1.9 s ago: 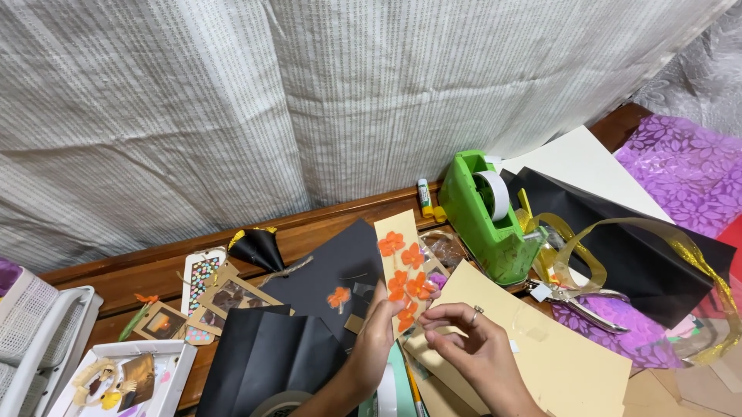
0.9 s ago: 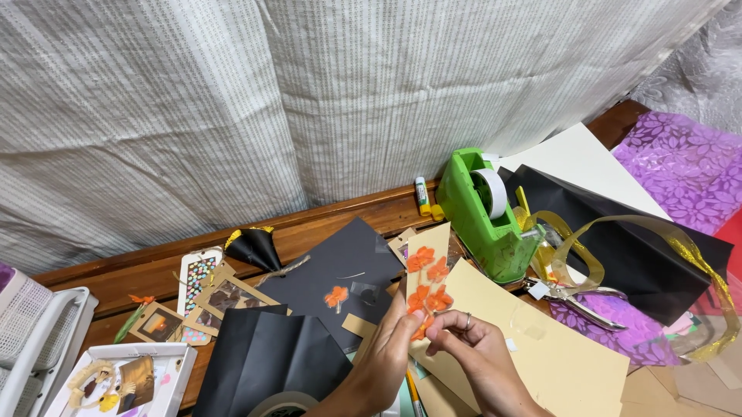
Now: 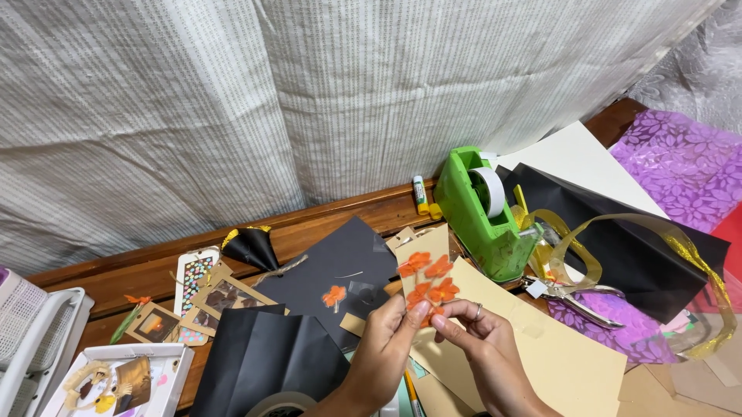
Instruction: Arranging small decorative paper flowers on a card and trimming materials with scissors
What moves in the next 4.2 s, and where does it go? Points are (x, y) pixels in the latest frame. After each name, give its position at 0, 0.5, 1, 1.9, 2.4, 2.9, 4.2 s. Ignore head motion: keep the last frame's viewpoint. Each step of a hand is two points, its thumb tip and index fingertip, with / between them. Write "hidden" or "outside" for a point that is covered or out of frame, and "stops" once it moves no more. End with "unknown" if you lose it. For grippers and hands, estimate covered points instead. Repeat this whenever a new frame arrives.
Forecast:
cream card strip with orange flowers: (425, 276) (381, 254) (400, 269) (399, 265) (404, 269) (416, 272) (425, 280)
orange paper flower on clear tape: (430, 314) (423, 322) (433, 320) (492, 325) (424, 330) (433, 327) (434, 331)
left hand: (424, 302)/(427, 325) (388, 278)/(402, 266) (396, 300)/(414, 262) (395, 315)/(413, 261) (399, 306)/(422, 265) (410, 318)/(439, 279) (415, 324)/(441, 293)
right hand: (433, 319)/(434, 318) (432, 329)/(433, 328) (443, 326)/(443, 320) (481, 330)/(484, 324) (435, 332)/(434, 332) (440, 330)/(439, 331) (441, 331)/(444, 333)

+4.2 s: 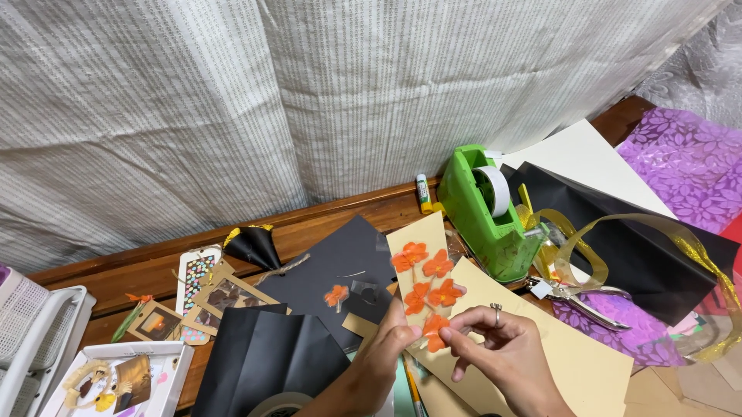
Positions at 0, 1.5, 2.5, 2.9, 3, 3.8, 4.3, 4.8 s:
cream card strip with orange flowers: (427, 280) (418, 272) stops
left hand: (417, 325)/(443, 293) (428, 326)/(447, 282) (421, 327)/(446, 282) (422, 331)/(445, 284) (423, 331)/(444, 281) (416, 316)/(440, 281) (414, 339)/(444, 279) (413, 333)/(447, 283)

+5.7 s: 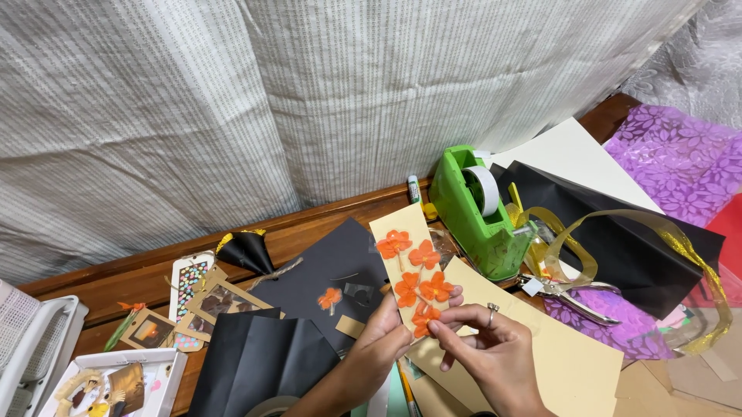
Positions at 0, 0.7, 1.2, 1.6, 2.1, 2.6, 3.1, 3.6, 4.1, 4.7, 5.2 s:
cream card strip with orange flowers: (410, 271) (406, 270) (413, 271) (397, 264) (411, 270) (395, 258) (399, 262) (402, 266) (396, 261) (404, 266) (394, 260)
orange paper flower on clear tape: (424, 319) (423, 317) (427, 316) (417, 309) (423, 317) (411, 305) (414, 308) (421, 318) (418, 325) (424, 319) (421, 328)
left hand: (424, 318)/(445, 284) (416, 325)/(438, 278) (422, 322)/(439, 283) (419, 305)/(432, 274) (424, 311)/(434, 280) (397, 288)/(420, 266) (400, 293)/(429, 275) (401, 290)/(429, 273) (395, 284)/(435, 276) (398, 284)/(438, 281) (396, 290)/(434, 282)
right hand: (433, 329)/(436, 319) (431, 330)/(445, 307) (431, 329)/(444, 308) (435, 324)/(442, 308) (429, 323)/(429, 333) (428, 322)/(422, 332) (431, 328)/(424, 319) (429, 325)/(431, 332) (429, 330)/(428, 323) (435, 326)/(435, 320) (431, 330)/(431, 328)

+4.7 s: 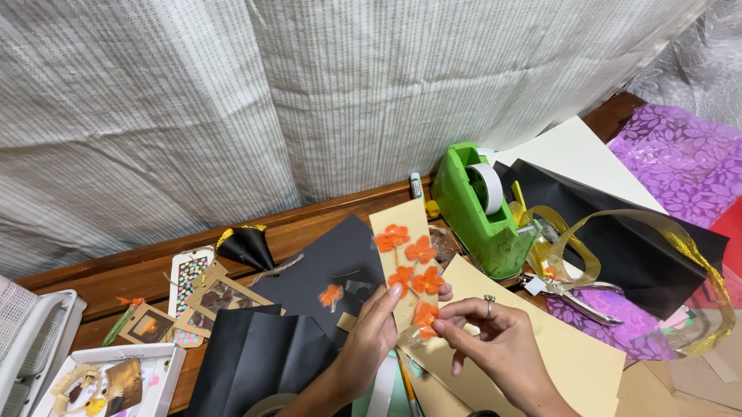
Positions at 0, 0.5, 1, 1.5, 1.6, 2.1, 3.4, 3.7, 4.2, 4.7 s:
cream card strip with orange flowers: (406, 265) (396, 259) (402, 264) (413, 269) (410, 268) (379, 252) (362, 269) (363, 270) (340, 264) (343, 264)
orange paper flower on clear tape: (425, 319) (422, 327) (419, 332) (424, 321) (420, 318) (429, 325) (429, 314) (426, 319) (416, 295) (420, 294)
left hand: (400, 284)/(441, 281) (398, 289)/(436, 282) (419, 300)/(434, 279) (417, 306)/(442, 285) (410, 307)/(441, 285) (414, 301)/(426, 274) (427, 306)/(417, 300) (426, 306)/(418, 300) (405, 283)/(390, 273) (409, 291)/(396, 273)
right hand: (436, 326)/(436, 320) (433, 330)/(432, 328) (430, 336)/(426, 327) (436, 323)/(433, 316) (434, 324)/(431, 316) (444, 320)/(437, 320) (449, 313)/(448, 311) (441, 319)/(447, 316) (446, 343)/(443, 353) (448, 313)/(453, 335)

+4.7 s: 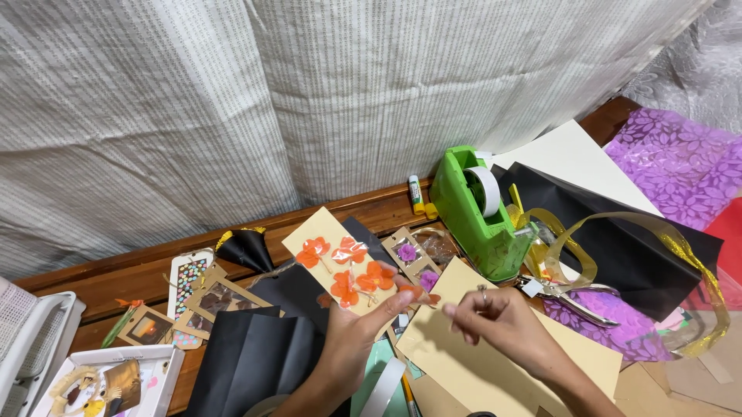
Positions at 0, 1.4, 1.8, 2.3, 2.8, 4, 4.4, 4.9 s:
cream card strip with orange flowers: (343, 266) (383, 286) (385, 286) (394, 289) (402, 282) (393, 257) stops
orange paper flower on clear tape: (420, 297) (420, 341) (416, 354) (413, 352) (425, 328) (420, 302) stops
left hand: (409, 293)/(396, 275) (351, 269)/(387, 263) (365, 278)/(415, 279) (385, 297)/(436, 293) (402, 309)/(429, 307) (420, 304)/(429, 292) (422, 305)/(429, 295) (403, 292)/(422, 291)
right hand: (447, 316)/(452, 337) (441, 345)/(420, 339) (428, 352)/(433, 345) (425, 352)/(433, 344) (438, 334)/(448, 328) (461, 302)/(455, 272) (447, 310)/(446, 310) (447, 308)/(441, 315)

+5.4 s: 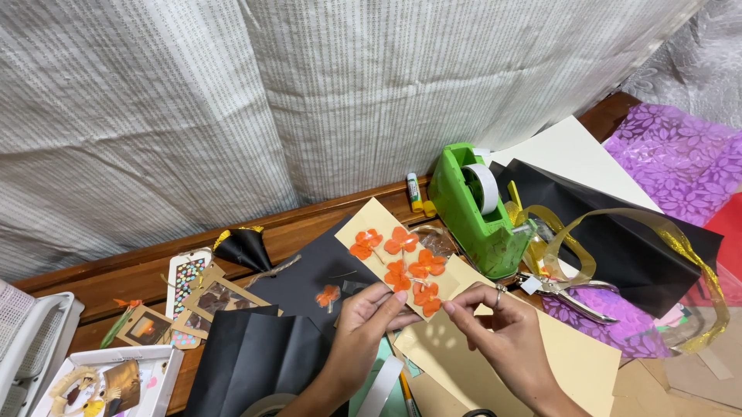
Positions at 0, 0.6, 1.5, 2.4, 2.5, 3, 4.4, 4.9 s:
cream card strip with orange flowers: (393, 258) (391, 261) (402, 273) (407, 277) (407, 279) (412, 277) (430, 271) (438, 267)
orange paper flower on clear tape: (427, 299) (418, 304) (416, 317) (417, 326) (418, 326) (412, 322) (422, 316) (414, 308)
left hand: (405, 293)/(414, 306) (423, 310)/(418, 291) (431, 328)/(420, 297) (421, 305)/(424, 296) (422, 308)/(426, 297) (404, 299)/(427, 294) (415, 300)/(428, 298) (436, 318)/(411, 313)
right hand: (448, 306)/(446, 313) (458, 298)/(449, 308) (433, 320)/(429, 324) (424, 336)/(426, 330) (423, 335)/(427, 331) (436, 315)/(432, 315) (449, 301)/(445, 309) (439, 314)/(445, 306)

